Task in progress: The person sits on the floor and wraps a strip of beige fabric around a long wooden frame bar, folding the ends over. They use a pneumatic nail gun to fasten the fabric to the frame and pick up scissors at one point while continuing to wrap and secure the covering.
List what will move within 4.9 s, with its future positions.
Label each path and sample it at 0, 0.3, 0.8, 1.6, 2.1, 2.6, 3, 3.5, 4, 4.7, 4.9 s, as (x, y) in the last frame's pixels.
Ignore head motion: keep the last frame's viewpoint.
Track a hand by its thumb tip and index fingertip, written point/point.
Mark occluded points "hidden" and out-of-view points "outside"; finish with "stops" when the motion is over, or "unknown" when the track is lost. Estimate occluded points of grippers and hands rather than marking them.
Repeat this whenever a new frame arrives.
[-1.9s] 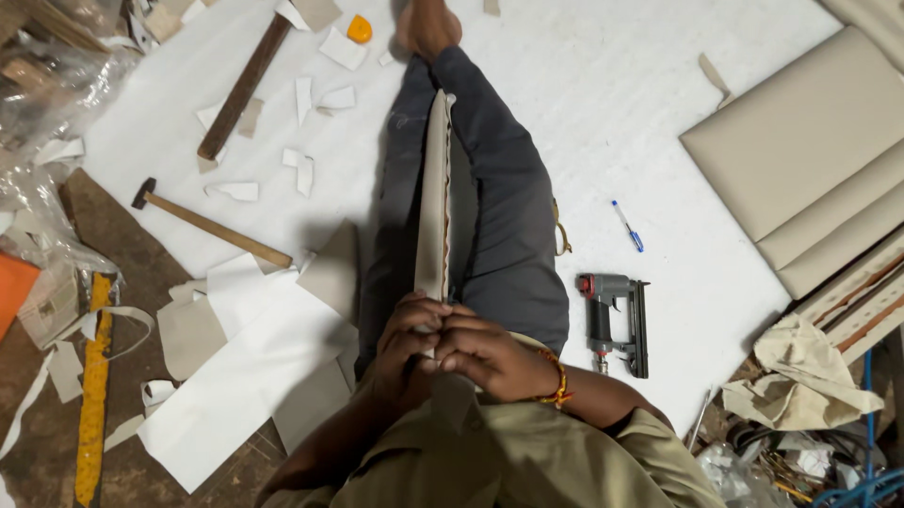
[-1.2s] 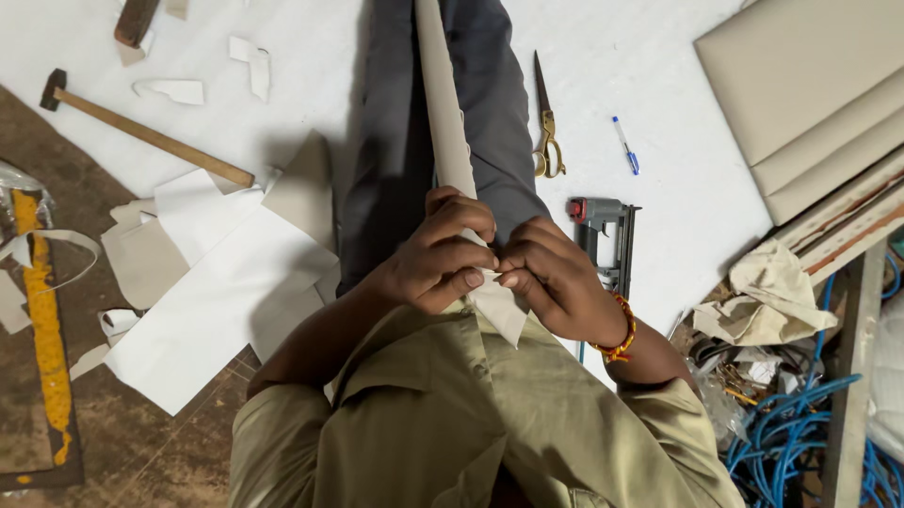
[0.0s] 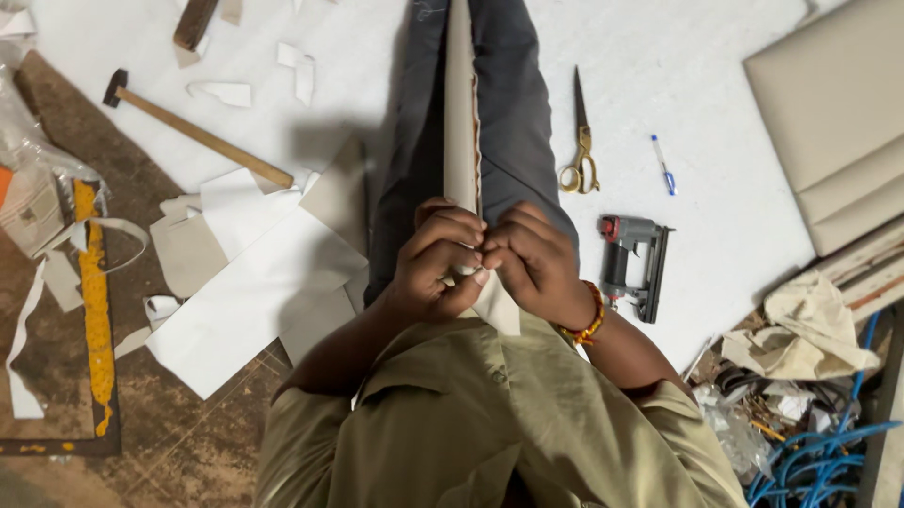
beige fabric-wrapped wooden bar: (460, 127) (432, 142) (417, 133) (386, 143) (375, 148) (375, 149) (375, 152) (384, 151) (378, 150) (381, 152) (390, 141)
grey and red pneumatic nail gun: (636, 262) (636, 262) (636, 262) (636, 262) (630, 260) (654, 240) (469, 219) (404, 239) (398, 233) (649, 125) (662, 206)
left hand: (482, 268)/(471, 262) (442, 261)/(424, 241) (400, 248)/(396, 244) (328, 227)/(326, 227) (322, 209)/(317, 209) (324, 209)/(316, 211) (340, 211)/(329, 218) (378, 211)/(355, 219) (386, 212)/(350, 219) (364, 198)/(342, 178) (393, 189)/(394, 157)
right hand: (485, 250)/(491, 250) (433, 243)/(441, 241) (398, 241)/(409, 235) (500, 174)/(500, 177) (589, 255)/(638, 256) (651, 254)/(655, 246) (513, 224)/(491, 183) (463, 232)/(417, 203) (451, 214)/(412, 193) (652, 172)/(680, 122) (654, 240)/(680, 209)

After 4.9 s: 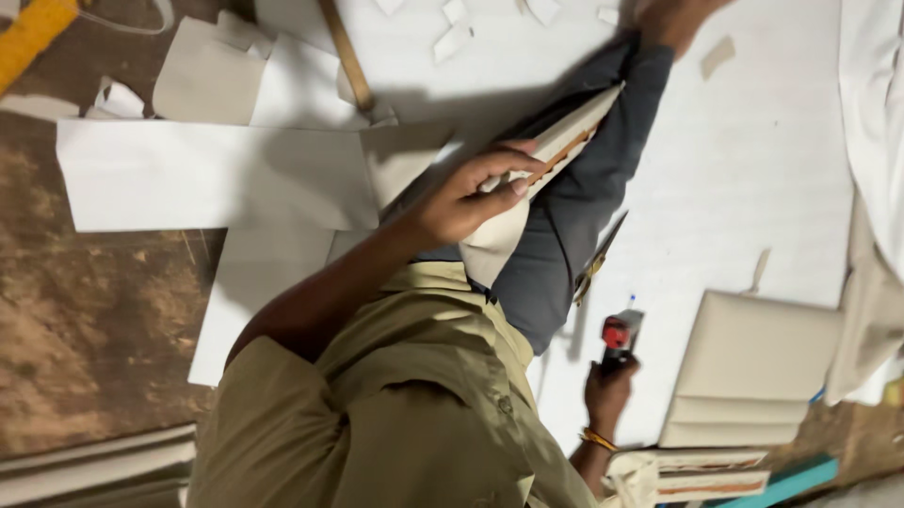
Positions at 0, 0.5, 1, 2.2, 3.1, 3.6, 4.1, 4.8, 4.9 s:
beige fabric-wrapped wooden bar: (548, 158) (563, 187) (556, 215) (557, 207) (566, 203) (569, 201) (615, 131) (592, 135) (593, 136)
grey and red pneumatic nail gun: (619, 341) (553, 365) (558, 373) stops
left hand: (517, 195)/(535, 171) (476, 251)/(508, 218) (482, 349)/(501, 301) (508, 320)/(523, 321) (535, 328)/(538, 317) (532, 312)/(536, 302) (541, 208)/(539, 207) (513, 209)/(474, 206) (509, 212)/(472, 207)
right hand: (593, 360)/(626, 352) (527, 348)/(542, 360) (525, 220)/(565, 190) (536, 329)/(548, 322) (536, 323)/(540, 310) (525, 309)/(540, 286) (502, 231)/(531, 193) (486, 239)/(510, 204) (502, 246)/(512, 208)

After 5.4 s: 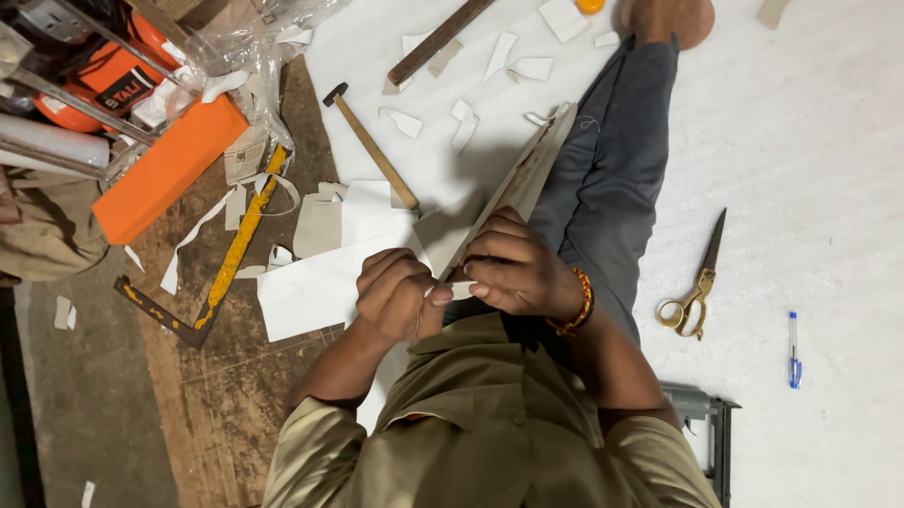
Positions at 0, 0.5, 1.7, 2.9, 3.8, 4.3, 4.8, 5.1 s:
beige fabric-wrapped wooden bar: (511, 190) (542, 192) (545, 193) (586, 199) (585, 203) (582, 199) (558, 212) (519, 243)
left hand: (449, 278)/(431, 286) (521, 281)/(496, 283) (515, 283)/(492, 291) (648, 380)/(637, 363) (649, 357)/(655, 347) (638, 359)/(645, 346) (660, 347)/(653, 329) (652, 348)/(650, 322)
right hand: (469, 289)/(473, 274) (531, 298)/(540, 292) (553, 299)/(545, 283) (659, 392)/(640, 394) (646, 377)/(639, 374) (632, 376)/(633, 392) (669, 368)/(667, 373) (666, 367)/(671, 366)

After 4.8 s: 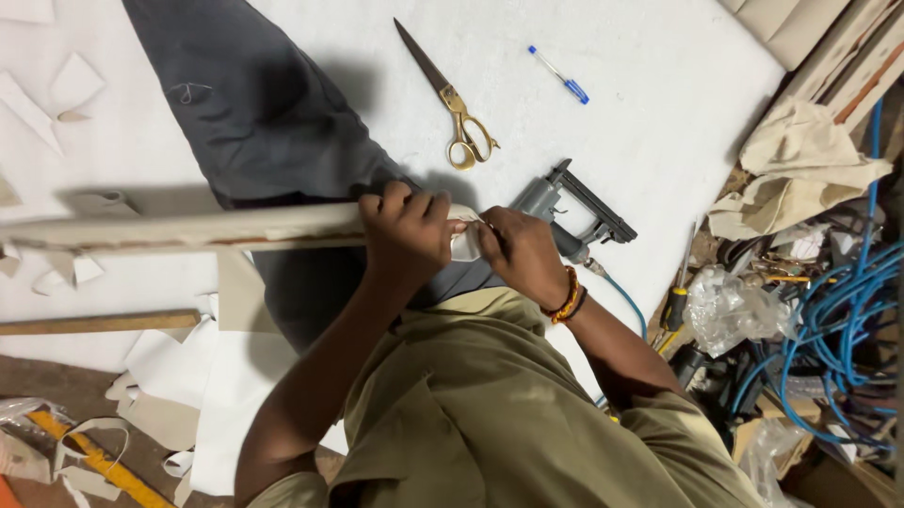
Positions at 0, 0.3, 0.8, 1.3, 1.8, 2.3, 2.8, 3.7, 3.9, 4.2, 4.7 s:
beige fabric-wrapped wooden bar: (247, 227) (264, 285) (268, 275) (272, 272) (267, 283) (267, 288) (266, 287) (274, 271) (282, 261) (291, 257) (264, 285)
left hand: (459, 216)/(438, 210) (457, 220)/(432, 204) (452, 188)/(439, 170) (451, 191)/(439, 173) (453, 214)/(440, 190) (457, 212)/(441, 186) (447, 210)/(438, 181) (428, 216)/(409, 208) (426, 220)/(399, 207) (447, 232)/(424, 204) (381, 285)/(369, 277)
right hand: (480, 225)/(484, 227) (481, 218)/(484, 214) (465, 192)/(460, 172) (470, 181)/(465, 167) (476, 203)/(489, 199) (479, 215)/(491, 209) (456, 239)/(458, 231) (365, 313)/(356, 300) (421, 323)/(427, 321) (458, 252)/(466, 211) (378, 299)/(341, 243)

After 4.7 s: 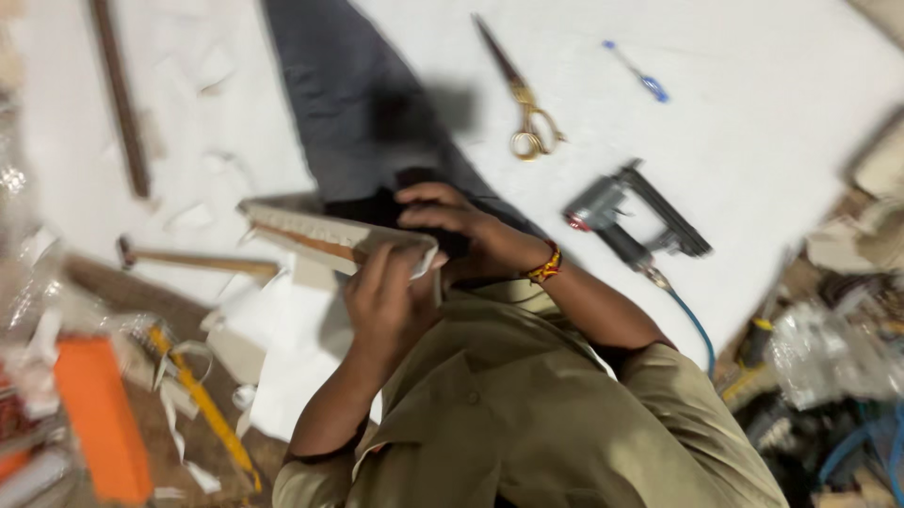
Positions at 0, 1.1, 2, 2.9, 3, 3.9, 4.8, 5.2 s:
beige fabric-wrapped wooden bar: (339, 243) (145, 403) (145, 428) (172, 406) (174, 401) (287, 267) (336, 234) (348, 244)
left hand: (438, 257)/(427, 247) outside outside (227, 470)/(207, 494) (239, 466)/(220, 484) (384, 298)/(368, 298) (513, 227)/(483, 236) (534, 259)/(500, 257)
right hand: (435, 276)/(409, 218) (206, 484)/(164, 468) (213, 492)/(188, 485) (247, 457)/(237, 438) (260, 457)/(244, 437) (409, 229)/(385, 232) (543, 204)/(537, 199) (527, 249)/(538, 263)

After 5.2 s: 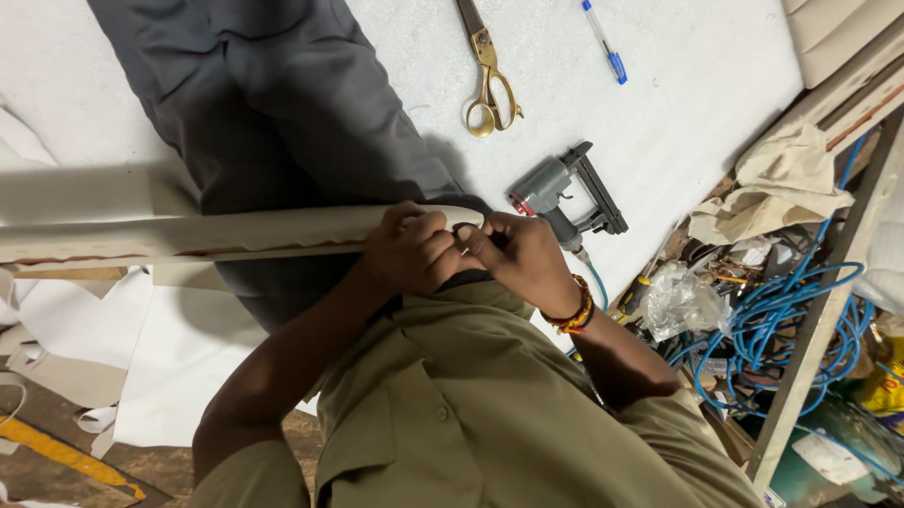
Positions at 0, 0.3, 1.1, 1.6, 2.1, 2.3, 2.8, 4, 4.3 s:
beige fabric-wrapped wooden bar: (233, 237) (242, 232) (231, 226) (238, 233) (228, 242) (231, 239) (214, 243) (228, 234) (221, 226)
grey and red pneumatic nail gun: (568, 195) (568, 195) (568, 195) (574, 179) (576, 186) (578, 231) (534, 227) (570, 169) (585, 181)
left hand: (484, 252)/(447, 250) (478, 255)/(443, 261) (463, 213)/(435, 232) (445, 167)/(423, 191) (444, 162)/(423, 190) (446, 168)/(422, 199) (450, 178)/(429, 204) (458, 227)/(413, 221) (458, 256)/(421, 248)
right hand: (472, 236)/(481, 249) (483, 237)/(495, 251) (477, 202)/(468, 185) (550, 171)/(560, 171) (580, 228)/(582, 205) (584, 254)/(594, 214) (560, 251)/(553, 199) (543, 195)/(554, 182) (523, 204)/(529, 187)

